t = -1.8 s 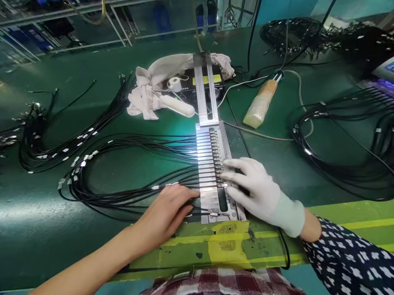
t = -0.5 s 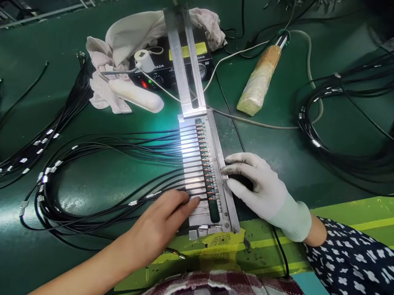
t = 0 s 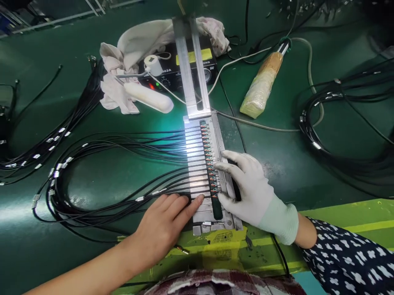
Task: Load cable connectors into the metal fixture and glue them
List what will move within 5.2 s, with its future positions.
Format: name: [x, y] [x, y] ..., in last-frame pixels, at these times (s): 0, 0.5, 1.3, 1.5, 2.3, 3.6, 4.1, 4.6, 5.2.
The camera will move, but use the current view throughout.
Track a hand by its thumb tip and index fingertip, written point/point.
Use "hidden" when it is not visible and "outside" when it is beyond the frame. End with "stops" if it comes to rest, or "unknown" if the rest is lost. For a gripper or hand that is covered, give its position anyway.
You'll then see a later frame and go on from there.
black cable with metal connector: [194, 195] [183, 204] stops
black cable with metal connector: [192, 224] [183, 225] [176, 220] [182, 216] [195, 205] [202, 204] [191, 203] stops
black cable with metal connector: [177, 247] [177, 247] [177, 247] [177, 247] [177, 247] [177, 247] [144, 256] [196, 212] [192, 211]
left hand: [181, 212]/[202, 197] [173, 238]/[180, 223] unknown
right hand: [224, 191]/[216, 166] [226, 188]/[222, 171] [220, 206]/[216, 213] [214, 207]/[212, 214] [232, 174]/[229, 168] [233, 171]/[229, 170] [230, 175]/[229, 169] unknown

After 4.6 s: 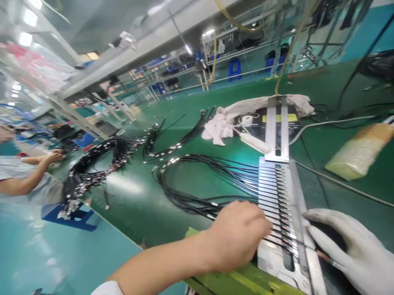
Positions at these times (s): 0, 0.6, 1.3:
black cable with metal connector: [274, 233] [254, 239] [262, 239]
left hand: [251, 222]/[260, 223] [240, 238]/[252, 238] [243, 242]/[267, 241]

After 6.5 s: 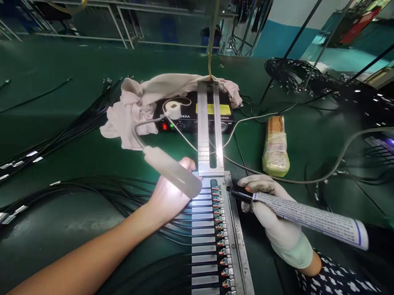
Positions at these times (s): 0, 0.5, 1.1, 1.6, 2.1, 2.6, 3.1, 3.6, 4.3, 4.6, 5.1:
glue dispenser pen: [299, 214] [299, 222] [296, 222] [298, 223] [295, 220] [298, 222] [296, 220] [311, 233] [300, 227] [303, 228] [301, 224]
left hand: [199, 176]/[195, 176] [203, 232]/[207, 202] [203, 236]/[207, 198] [202, 236]/[206, 197] [204, 235]/[206, 198] [204, 236]/[207, 197] [205, 235]/[207, 197] [199, 233]/[205, 201] [197, 231]/[205, 197] stops
right hand: [251, 199]/[248, 192] [245, 204]/[243, 196] [243, 205]/[243, 197] [245, 204]/[243, 198] [244, 202]/[242, 196] [245, 204]/[243, 198] [244, 202]/[242, 195] [253, 210]/[252, 200] [246, 209]/[243, 202] stops

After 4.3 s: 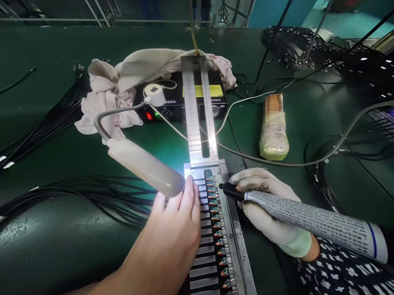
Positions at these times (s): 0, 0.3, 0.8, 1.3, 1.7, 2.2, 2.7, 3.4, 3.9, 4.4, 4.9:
glue dispenser pen: [302, 216] [305, 217] [303, 214] [316, 227] [309, 227] [309, 227] [307, 224] [315, 240] [313, 241] [311, 237] [309, 236]
left hand: [192, 225]/[199, 190] [193, 225]/[200, 189] [193, 226]/[200, 189] [194, 223]/[199, 188] [191, 221]/[199, 188] [191, 223]/[199, 190] [191, 224]/[199, 189] [189, 216]/[200, 189] stops
right hand: [242, 199]/[238, 193] [243, 202]/[239, 195] [243, 199]/[240, 194] [250, 208]/[250, 197] [244, 207]/[241, 202] [247, 210]/[242, 205] [243, 205]/[239, 200] [247, 218]/[243, 210] [248, 222]/[245, 214] [246, 217]/[244, 209] [244, 220]/[243, 210]

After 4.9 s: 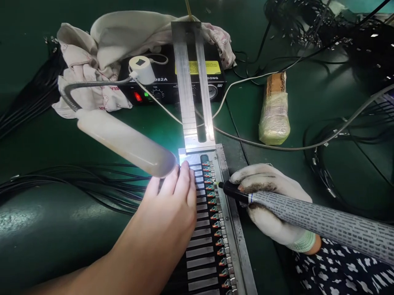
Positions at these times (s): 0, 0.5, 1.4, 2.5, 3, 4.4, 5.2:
glue dispenser pen: [309, 216] [311, 216] [327, 218] [309, 219] [343, 226] [320, 241] [310, 229]
left hand: [186, 203]/[196, 175] [186, 203]/[196, 175] [185, 202]/[195, 174] [186, 204]/[196, 175] [202, 244]/[204, 203] [206, 256]/[209, 217] [210, 250]/[210, 215]
right hand: [241, 203]/[241, 193] [245, 203]/[245, 192] [260, 204]/[257, 190] [242, 204]/[241, 194] [275, 203]/[268, 193] [248, 218]/[244, 207] [245, 211]/[244, 202]

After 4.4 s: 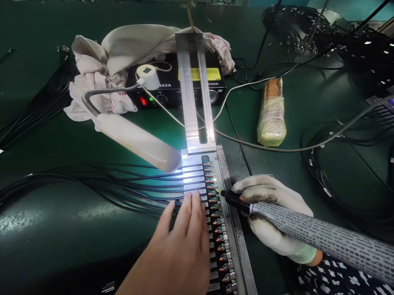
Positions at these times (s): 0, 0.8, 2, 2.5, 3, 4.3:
glue dispenser pen: [309, 231] [301, 221] [288, 211] [288, 211] [290, 212] [285, 201]
left hand: [206, 249]/[210, 214] [211, 244]/[211, 212] [210, 246]/[213, 212] [213, 243]/[212, 211] [211, 245]/[213, 212] [212, 247]/[212, 213]
right hand: [246, 213]/[242, 202] [243, 207]/[242, 198] [240, 204]/[241, 187] [241, 204]/[240, 190] [245, 203]/[245, 187] [246, 193]/[242, 184]

